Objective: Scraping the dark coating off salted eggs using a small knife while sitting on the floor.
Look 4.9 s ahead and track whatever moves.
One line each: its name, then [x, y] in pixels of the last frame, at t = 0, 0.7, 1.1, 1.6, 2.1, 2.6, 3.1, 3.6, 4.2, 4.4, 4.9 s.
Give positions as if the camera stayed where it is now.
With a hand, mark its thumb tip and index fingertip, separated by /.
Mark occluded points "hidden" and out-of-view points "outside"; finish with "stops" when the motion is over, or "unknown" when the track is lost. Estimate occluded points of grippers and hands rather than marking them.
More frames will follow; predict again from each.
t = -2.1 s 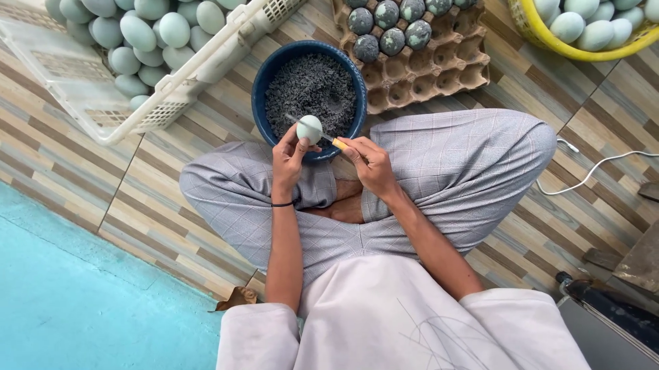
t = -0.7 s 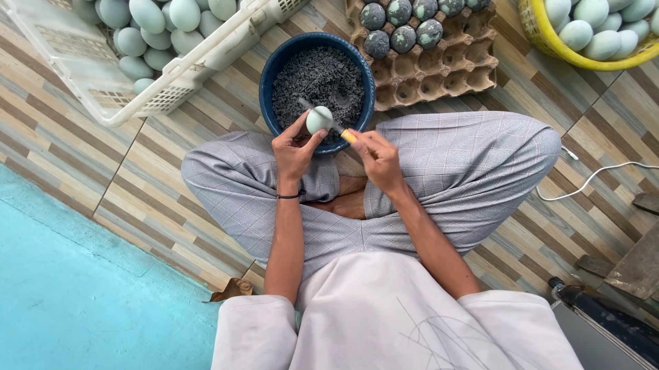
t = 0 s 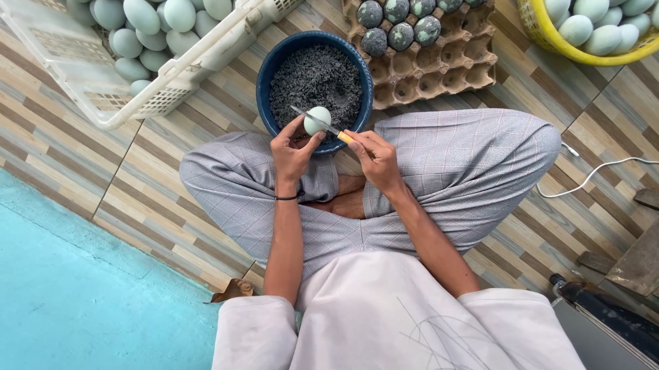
small knife with yellow handle: [329, 127] [337, 121] [337, 123] [328, 133] [337, 122] [338, 122] [337, 124] [330, 132] [331, 132] [336, 127] [342, 117]

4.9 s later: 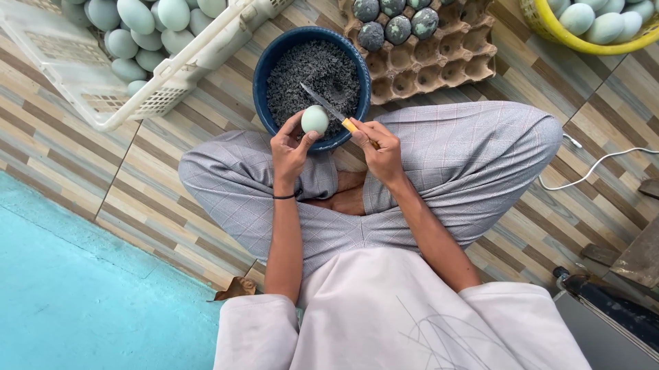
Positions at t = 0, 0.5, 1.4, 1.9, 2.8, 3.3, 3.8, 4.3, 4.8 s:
small knife with yellow handle: [337, 114] [332, 116] [324, 129] [329, 118] [338, 114] [335, 115] [333, 117] [327, 124] [334, 117]
left hand: [317, 130]/[307, 110] [314, 130]/[305, 109] [326, 137]/[305, 113] [328, 138]/[306, 112] [323, 134]/[300, 109] stops

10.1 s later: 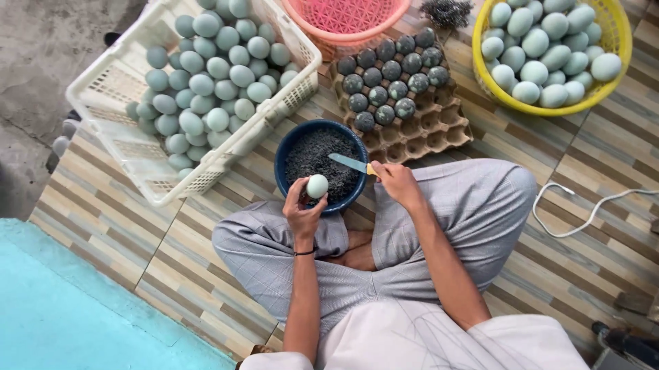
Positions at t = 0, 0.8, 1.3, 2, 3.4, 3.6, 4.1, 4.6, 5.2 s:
pale blue-green egg: [317, 186] [316, 180] [315, 181] [314, 183] [313, 167] [315, 173] [319, 168] stops
small knife with yellow handle: [360, 166] [353, 162] [347, 166] [349, 167] [348, 148] [349, 159] [335, 162] [339, 159] [334, 164]
left hand: [327, 193]/[306, 178] [327, 188]/[306, 173] [324, 189]/[304, 174] [322, 189]/[301, 174] [325, 175]/[302, 159] [329, 179]/[303, 162] [330, 176]/[306, 158] [328, 175]/[305, 156] [323, 171]/[309, 157]
right hand: [374, 164]/[382, 185] [356, 181]/[363, 182] [349, 185]/[357, 189] [350, 185]/[357, 188] [361, 156]/[353, 156] [363, 174]/[359, 166] [351, 179]/[346, 168] [357, 173]/[350, 164] [354, 177]/[346, 169]

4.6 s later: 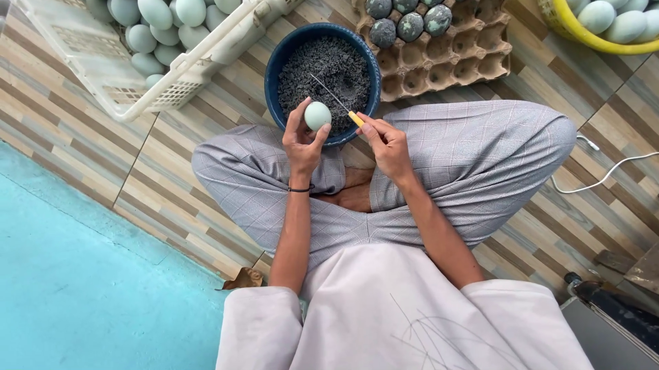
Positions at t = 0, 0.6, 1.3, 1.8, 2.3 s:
small knife with yellow handle: [344, 107] [337, 111] [329, 123] [331, 122] [341, 107]
left hand: [330, 124]/[302, 98] [323, 119]/[308, 99] [302, 115]/[305, 96] [303, 118]/[308, 99] [309, 118]/[312, 99]
right hand: [365, 127]/[357, 114] [360, 129]/[352, 119] [351, 139]/[346, 124] [353, 134]/[347, 119] [359, 130]/[354, 112]

